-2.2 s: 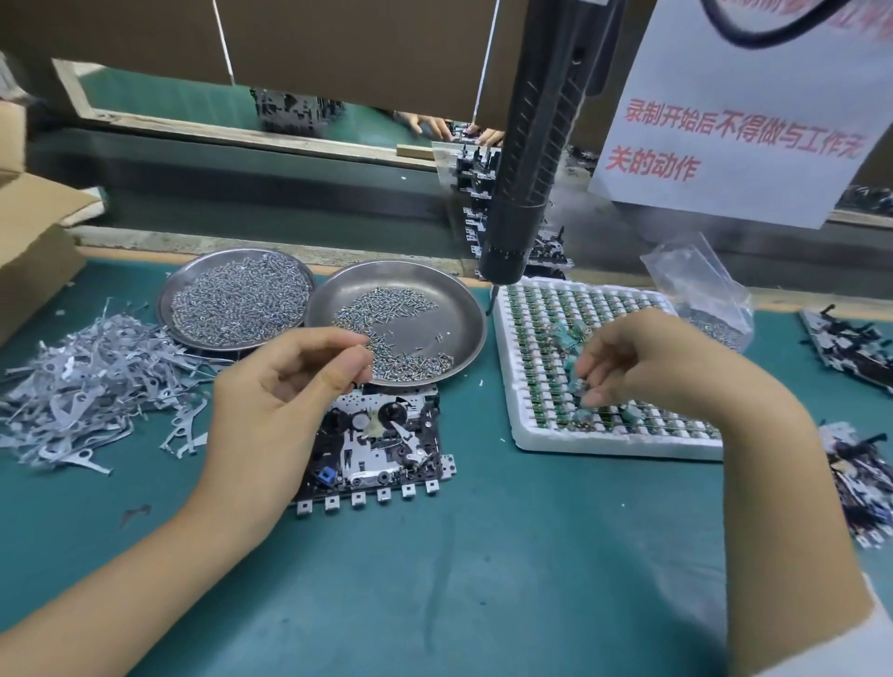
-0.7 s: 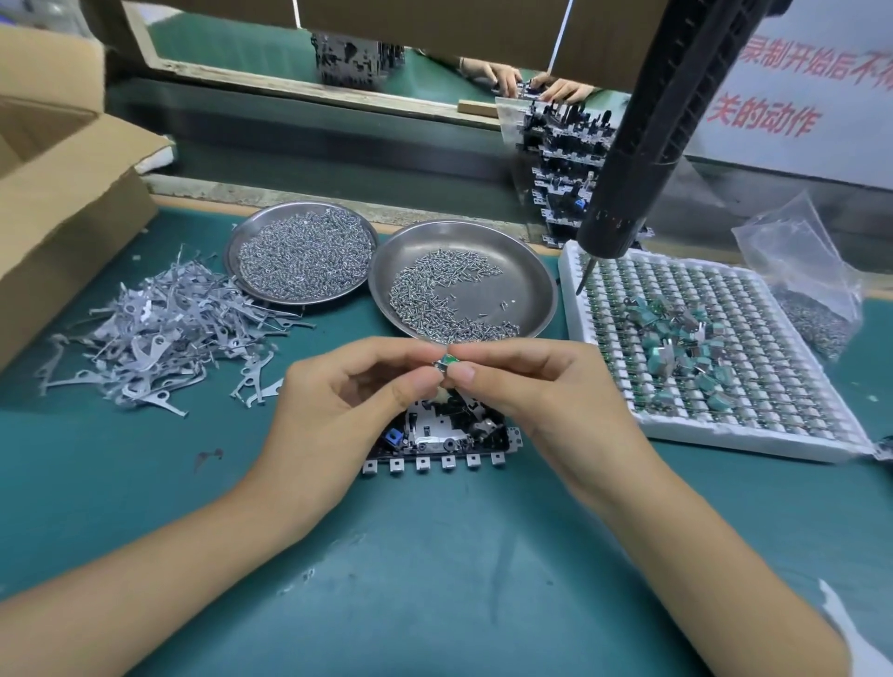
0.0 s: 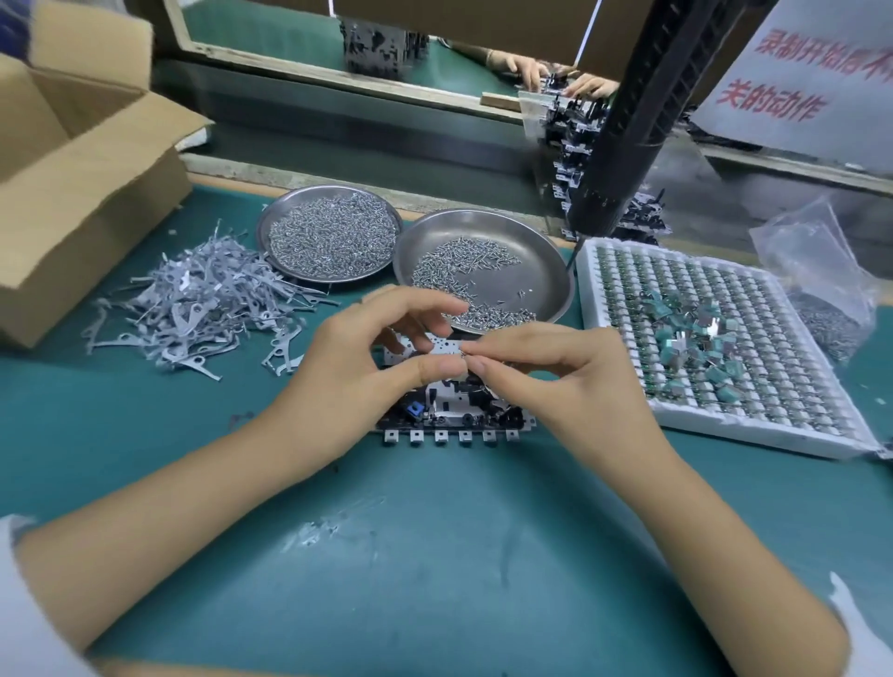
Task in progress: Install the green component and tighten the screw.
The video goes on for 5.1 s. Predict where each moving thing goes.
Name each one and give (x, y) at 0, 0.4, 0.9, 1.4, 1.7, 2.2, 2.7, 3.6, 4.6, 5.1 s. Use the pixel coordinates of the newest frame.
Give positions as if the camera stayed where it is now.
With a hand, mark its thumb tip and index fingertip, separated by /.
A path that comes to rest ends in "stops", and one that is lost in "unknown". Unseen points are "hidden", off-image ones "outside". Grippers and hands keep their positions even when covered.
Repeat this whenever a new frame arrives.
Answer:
black and silver mechanism board: (452, 402) (452, 402) (441, 395) (453, 387) (457, 384) (452, 383) (438, 389) (432, 390) (444, 389) (450, 387)
black electric screwdriver: (647, 87) (647, 87) (647, 87) (647, 87) (647, 87) outside (616, 159) (591, 185) (604, 190) outside
small green component: (467, 357) (451, 396) (452, 398) (456, 398) (458, 404) (457, 406) (455, 407) (452, 408) (454, 408) (458, 403)
left hand: (468, 360)/(472, 303) (414, 321)/(428, 320) (439, 404)/(457, 368) (455, 419)/(468, 377) (463, 423)/(468, 394) (459, 424)/(469, 398) (454, 429)/(460, 401) (452, 424)/(457, 401) (452, 426)/(464, 396) (459, 418)/(464, 381)
right hand: (468, 368)/(461, 344) (450, 413)/(443, 402) (455, 421)/(445, 411) (459, 418)/(445, 403) (580, 259)/(615, 207) (588, 54)/outside (501, 200)/(554, 196) (483, 220)/(543, 206) (509, 214)/(554, 208) (614, 311)/(631, 289)

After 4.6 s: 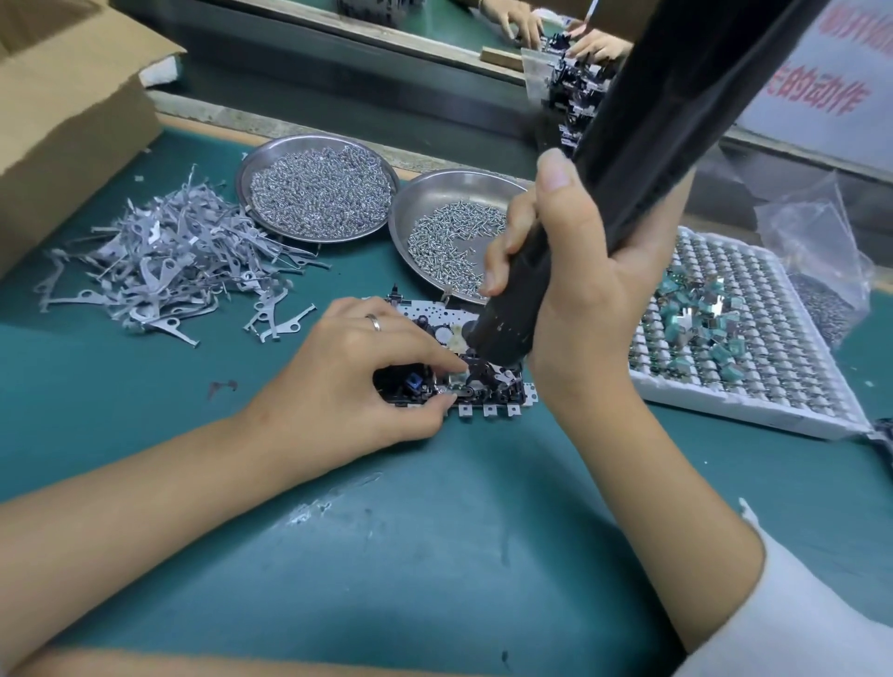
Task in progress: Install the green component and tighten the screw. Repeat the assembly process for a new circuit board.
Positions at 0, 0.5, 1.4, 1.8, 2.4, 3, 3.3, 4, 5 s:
black and silver mechanism board: (449, 360) (461, 358) (506, 487) (638, 583) outside outside outside outside hidden
black and silver mechanism board: hidden hidden hidden hidden hidden hidden hidden (594, 98) (426, 356)
black electric screwdriver: (642, 140) outside stops
left hand: (452, 401)/(466, 369) (461, 392)/(466, 353) (426, 298)/(442, 290) (465, 350)/(467, 338) (465, 352)/(464, 336) (460, 297)/(466, 266) (574, 159)/(582, 125) (557, 115)/(553, 81) (288, 341)/(278, 327)
right hand: (532, 164)/(583, 160) (633, 281)/(654, 258) (408, 487)/(468, 350) (502, 540)/(557, 378) outside (507, 312)/(506, 271) (515, 289)/(523, 238) (522, 281)/(536, 231) (439, 404)/(429, 349)

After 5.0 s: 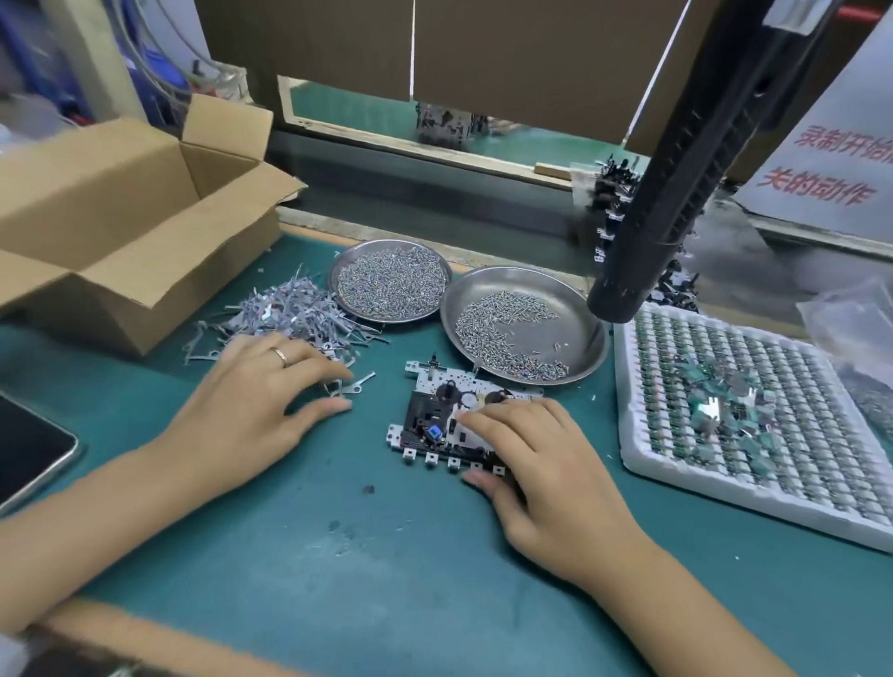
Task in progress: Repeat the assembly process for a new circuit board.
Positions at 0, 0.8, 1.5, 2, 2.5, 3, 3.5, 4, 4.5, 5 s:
black and silver mechanism board: (460, 422) (482, 434) (475, 427) stops
white plastic lever: (349, 388) (413, 405) (472, 419) (470, 431) (468, 429) (472, 436) stops
left hand: (351, 400)/(345, 388) (503, 415)/(490, 429) (469, 428)/(483, 401) (469, 434)/(480, 412) (476, 437)/(478, 410) (479, 442)/(489, 410) (477, 446)/(488, 414) (483, 432)/(486, 416) (471, 447)/(483, 419) (471, 448)/(483, 421)
right hand: (469, 466)/(464, 416) (525, 404)/(503, 377) (491, 424)/(487, 410) (478, 447)/(477, 417) (485, 443)/(477, 417) (499, 446)/(484, 433) (509, 426)/(496, 421) (490, 446)/(488, 438) (505, 451)/(501, 456) (510, 426)/(506, 439)

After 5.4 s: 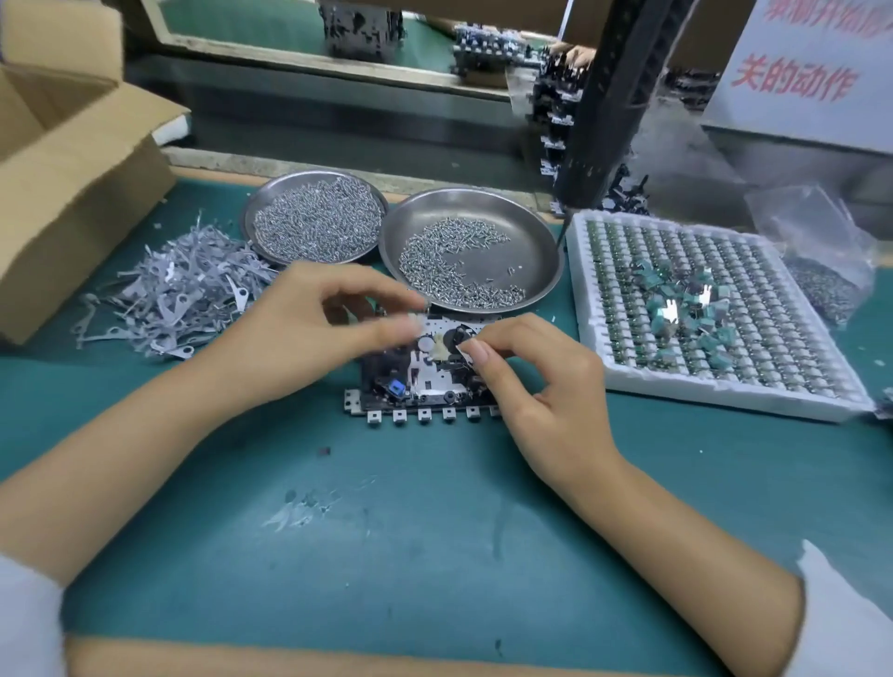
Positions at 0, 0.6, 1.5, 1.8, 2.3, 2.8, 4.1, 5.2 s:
small green component: hidden hidden hidden hidden hidden hidden (528, 294) (478, 292)
left hand: (423, 335)/(427, 314) (326, 223)/(328, 230) (426, 267)/(421, 249) (439, 281)/(437, 265) (446, 295)/(444, 271) (451, 298)/(449, 273) (452, 289)/(462, 267) (466, 308)/(475, 281)
right hand: (474, 345)/(470, 360) (471, 344)/(465, 360) (492, 284)/(480, 274) (499, 277)/(480, 252) (497, 274)/(481, 256) (480, 284)/(487, 252) (523, 298)/(516, 298) (498, 298)/(487, 276)

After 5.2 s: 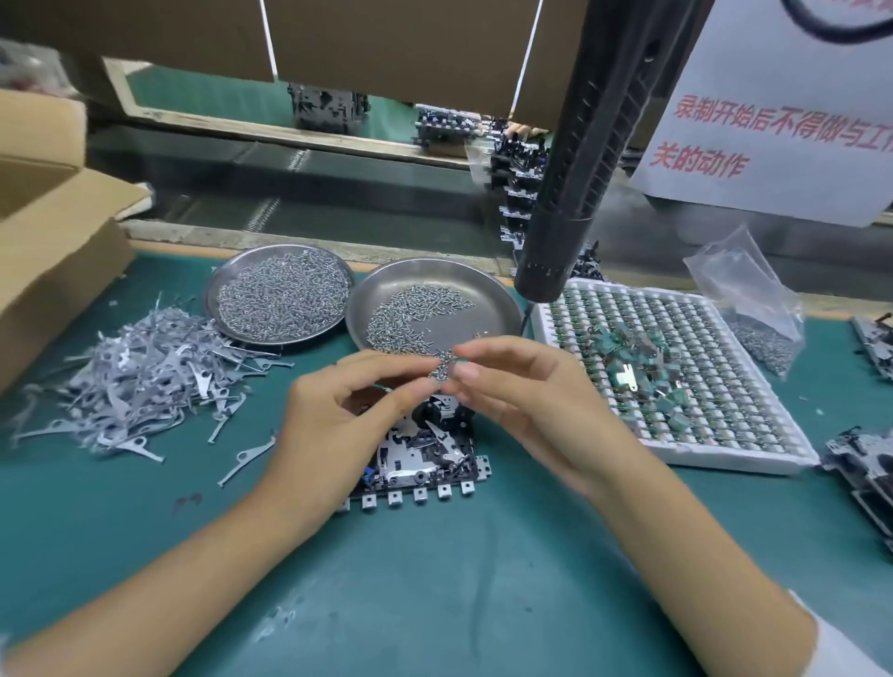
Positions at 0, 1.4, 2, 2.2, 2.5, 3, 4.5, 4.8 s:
black electric screwdriver: (593, 126) (593, 126) (593, 126) (593, 126) (593, 126) (593, 126) (601, 55) (530, 182)
small green component: (445, 370) (441, 376) (435, 385) (430, 400) (403, 455) (401, 459) (406, 465) (404, 468)
left hand: (433, 386)/(441, 360) (437, 387)/(445, 356) (441, 394)/(434, 336) (437, 413)/(443, 351) (355, 373)/(378, 363) (389, 422)/(403, 404) (414, 489)/(425, 457) (413, 488)/(421, 457)
right hand: (465, 377)/(453, 353) (454, 384)/(440, 365) (441, 397)/(435, 379) (438, 411)/(430, 386) (412, 472)/(402, 462) (411, 475)/(395, 467) (534, 102)/(613, 45) (444, 229)/(484, 232)

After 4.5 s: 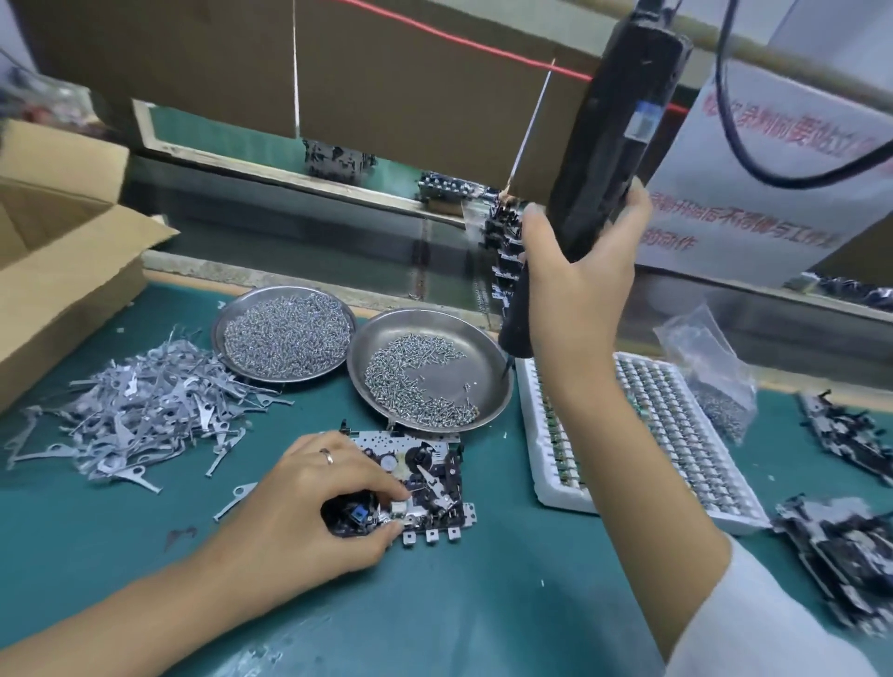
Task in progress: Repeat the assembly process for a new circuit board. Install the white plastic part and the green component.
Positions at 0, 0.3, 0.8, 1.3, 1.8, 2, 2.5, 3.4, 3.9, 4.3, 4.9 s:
black and silver mechanism board: (398, 487) (395, 491) (388, 492) (387, 492) (391, 494) (390, 493) (393, 493) (401, 545) (656, 628) (870, 538) outside
black electric screwdriver: (593, 181) (543, 283) (489, 342) (487, 349) (514, 359) (495, 349) (524, 297) (668, 239) stops
left hand: (408, 532)/(419, 501) (406, 530)/(414, 501) (402, 530)/(405, 503) (402, 529)/(401, 505) (401, 529)/(413, 500) (400, 526)/(412, 496) (404, 530)/(412, 489) (389, 454)/(405, 437) (422, 512)/(440, 486) (446, 529)/(453, 499) (420, 497)/(429, 478)
right hand: (537, 202)/(601, 166) (459, 303)/(491, 307) (433, 334)/(460, 320) (428, 342)/(456, 326) (463, 328)/(493, 312) (444, 335)/(472, 322) (528, 363)/(568, 331) (337, 578)/(397, 451) (593, 645)/(605, 502) (825, 524)/(856, 473) (672, 510)/(670, 508)

